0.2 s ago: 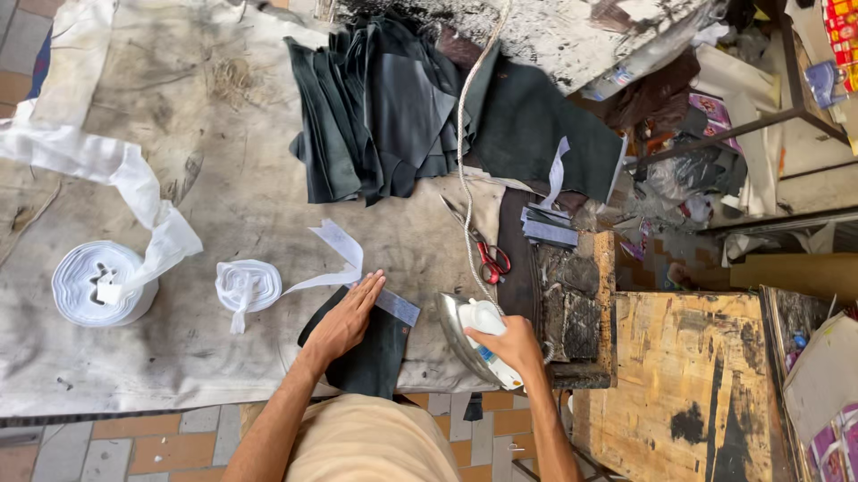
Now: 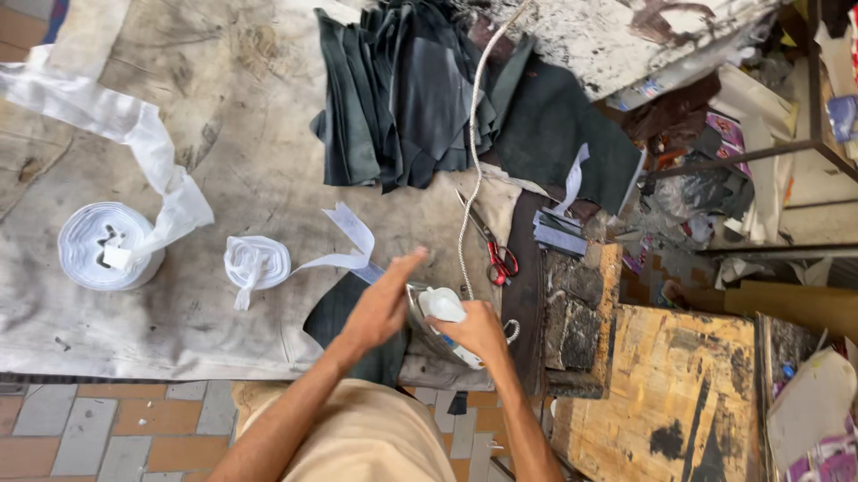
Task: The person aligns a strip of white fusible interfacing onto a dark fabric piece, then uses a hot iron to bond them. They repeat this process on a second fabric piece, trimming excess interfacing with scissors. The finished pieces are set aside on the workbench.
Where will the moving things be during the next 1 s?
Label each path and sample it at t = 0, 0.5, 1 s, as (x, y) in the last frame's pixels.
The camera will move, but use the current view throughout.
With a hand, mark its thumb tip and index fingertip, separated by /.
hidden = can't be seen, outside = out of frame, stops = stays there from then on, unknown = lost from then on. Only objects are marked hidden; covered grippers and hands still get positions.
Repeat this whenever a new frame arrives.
white and steel electric iron: (444, 324) (431, 284) (441, 273)
left hand: (400, 295)/(419, 255) (482, 291)/(469, 287) (487, 276)/(483, 265)
right hand: (433, 322)/(449, 316) (428, 302)/(425, 280) (434, 312)/(438, 290)

